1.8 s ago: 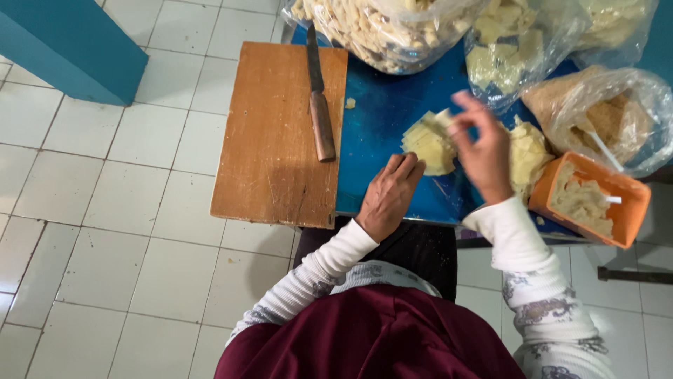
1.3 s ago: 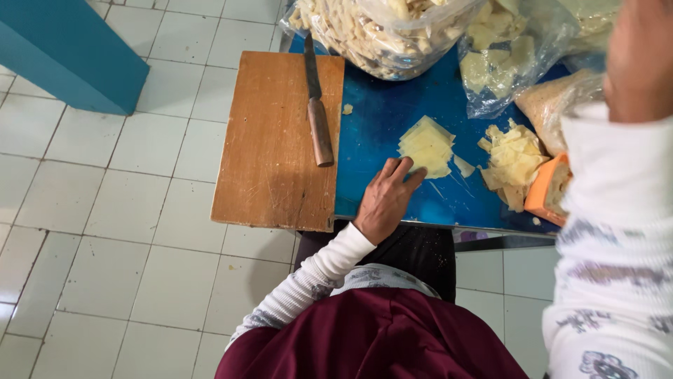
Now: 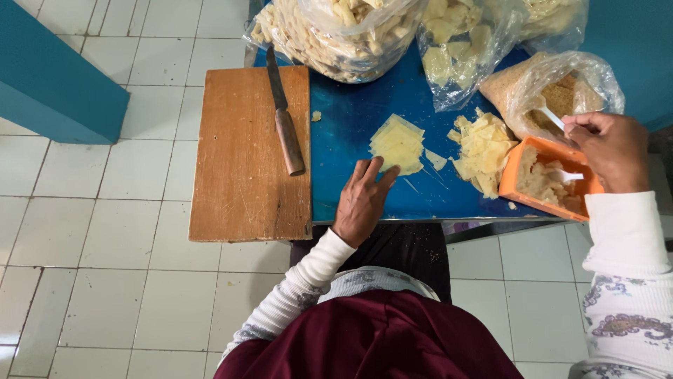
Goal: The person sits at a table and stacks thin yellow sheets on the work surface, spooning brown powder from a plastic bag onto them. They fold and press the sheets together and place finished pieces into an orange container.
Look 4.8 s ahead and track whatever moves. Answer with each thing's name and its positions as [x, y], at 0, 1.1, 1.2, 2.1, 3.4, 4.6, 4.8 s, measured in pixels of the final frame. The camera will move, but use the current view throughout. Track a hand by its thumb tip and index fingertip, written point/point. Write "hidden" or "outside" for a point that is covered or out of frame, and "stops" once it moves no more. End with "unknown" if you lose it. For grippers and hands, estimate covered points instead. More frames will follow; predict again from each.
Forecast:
white plastic spoon with powder: [551, 115] [420, 164] [418, 163] [507, 144] [554, 119] stops
left hand: [391, 183]/[395, 165] [382, 171]/[369, 161] [380, 170]/[370, 159] [379, 162]/[380, 157] [400, 183]/[395, 159] [391, 155]/[391, 155] [390, 152]/[390, 154]
right hand: [565, 124]/[564, 116] [451, 171]/[450, 164] [449, 170]/[447, 165] [541, 159]/[543, 161] [410, 164]/[408, 159] [405, 157]/[406, 153] [405, 158]/[406, 152]

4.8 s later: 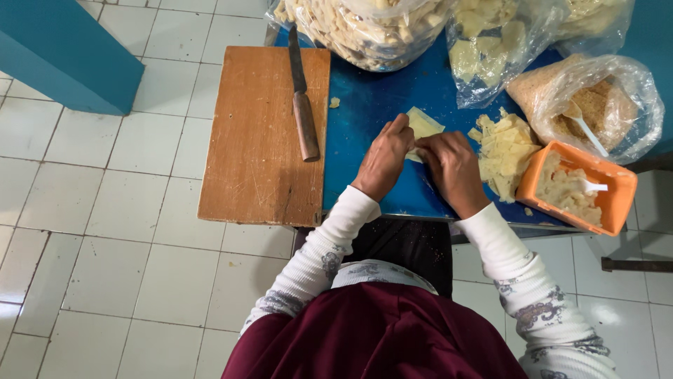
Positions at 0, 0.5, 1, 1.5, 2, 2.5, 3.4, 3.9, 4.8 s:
white plastic spoon with powder: [582, 123] [582, 123] [582, 123] [582, 123] [579, 123] [577, 123] [572, 131] [567, 133] [433, 150]
thin yellow pastry wrapper: [421, 137] [411, 142] [410, 128] [439, 98] hidden hidden hidden hidden hidden
left hand: [404, 144]/[404, 146] [394, 168]/[404, 149] [393, 174]/[402, 153] [393, 175]/[401, 153] [391, 175]/[404, 154] [391, 174]/[410, 157] [393, 177]/[412, 161] [400, 160]/[384, 147] [391, 153]/[387, 152]
right hand: [419, 151]/[421, 145] [425, 157]/[417, 138] [423, 133]/[409, 101] [440, 100]/[450, 68] unknown

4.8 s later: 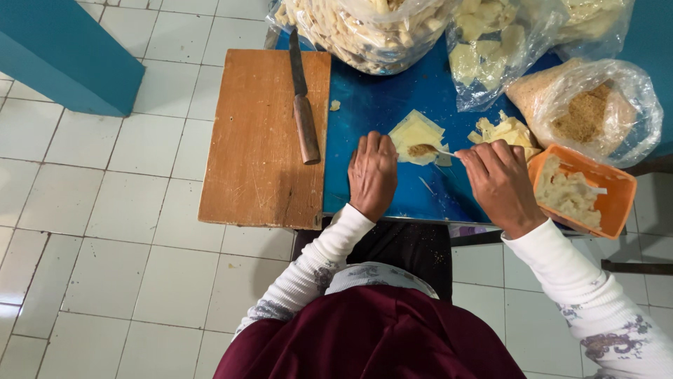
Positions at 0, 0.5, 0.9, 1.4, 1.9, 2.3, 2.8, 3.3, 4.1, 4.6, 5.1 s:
white plastic spoon with powder: [434, 151] [510, 140] [576, 115] [580, 132] stops
left hand: [393, 153]/[389, 152] [389, 158]/[398, 148] [394, 152]/[397, 150] [401, 152]/[397, 150] [409, 145]/[406, 147] [416, 163]/[414, 143] [406, 139]/[409, 137] [407, 155]/[410, 143] [404, 145]/[407, 142] [408, 146]/[405, 142] [395, 171]/[404, 148]
right hand: [462, 161]/[459, 153] [540, 159]/[538, 155] [559, 136]/[562, 143] [439, 150]/[443, 143] [432, 158]/[428, 148] [428, 145]/[429, 142] [424, 144]/[421, 140] [421, 149]/[421, 147] [415, 146]/[418, 139] [416, 148]/[419, 141] [427, 136]/[410, 114]

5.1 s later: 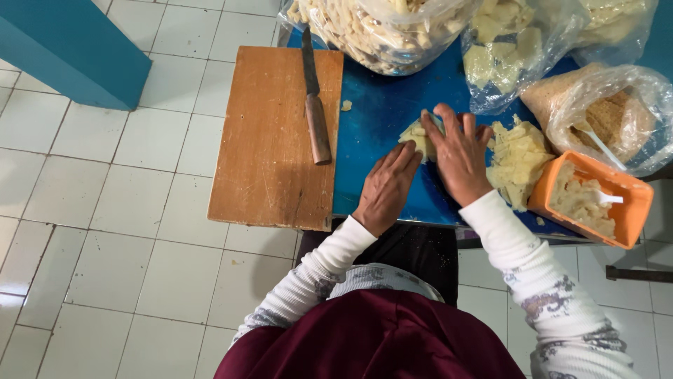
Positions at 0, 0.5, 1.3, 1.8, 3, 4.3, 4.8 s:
thin yellow pastry wrapper: [421, 135] [417, 132] [428, 195] [428, 195] [427, 195] [426, 186] [418, 162]
left hand: [409, 173]/[418, 150] [418, 175]/[417, 151] [417, 200]/[420, 193] [420, 199]/[420, 193] [420, 202]/[420, 195] [422, 186]/[423, 181] [390, 163]/[393, 150]
right hand: [441, 138]/[424, 116] [422, 127]/[417, 92] [429, 188]/[429, 153] [551, 229]/[569, 217] [483, 212]/[476, 200] [436, 193]/[439, 172] [431, 161]/[447, 133]

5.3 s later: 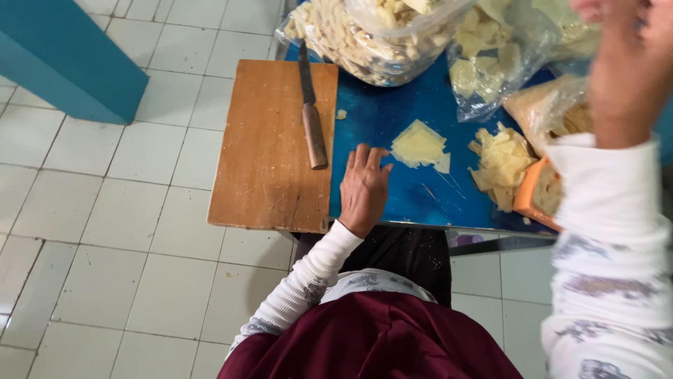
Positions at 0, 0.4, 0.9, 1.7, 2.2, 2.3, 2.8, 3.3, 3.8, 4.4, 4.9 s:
white plastic spoon with powder: [570, 142] [571, 144] [577, 136] [508, 152] [437, 151] [436, 152] [615, 137] [572, 142] stops
left hand: [389, 165]/[385, 154] [402, 153]/[391, 153] [402, 153]/[395, 144] [406, 157]/[395, 147] [403, 152]/[395, 150] [402, 150]/[396, 150] [400, 148]/[404, 150] [411, 149]/[413, 139] [418, 166]/[416, 142] [411, 150]/[416, 147] [416, 153]/[416, 148]

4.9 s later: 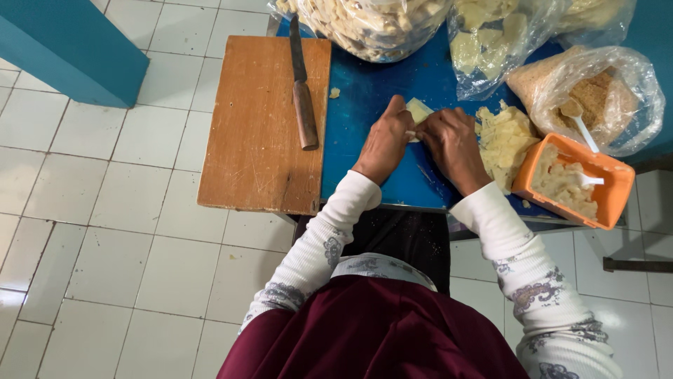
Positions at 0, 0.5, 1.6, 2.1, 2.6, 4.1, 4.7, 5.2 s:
white plastic spoon with powder: [578, 120] [578, 120] [578, 120] [578, 120] hidden [573, 116] [429, 156] [410, 158]
thin yellow pastry wrapper: [416, 121] [414, 123] [404, 105] [428, 73] hidden hidden hidden hidden
small stack of yellow pastry sheets: [417, 119] [417, 119] [417, 119] [417, 119] [423, 132] [398, 153] stops
left hand: [407, 131]/[407, 125] [402, 125]/[404, 120] [395, 123]/[385, 106] [392, 106]/[393, 101] [413, 129]/[409, 108] [377, 164]/[373, 130] [376, 163]/[372, 131] [380, 161]/[378, 132]
right hand: [414, 129]/[415, 126] [410, 125]/[411, 118] [418, 102]/[400, 80] [428, 73]/[436, 59] outside [588, 120]/[587, 119] [453, 162]/[448, 155] [433, 171]/[427, 160]

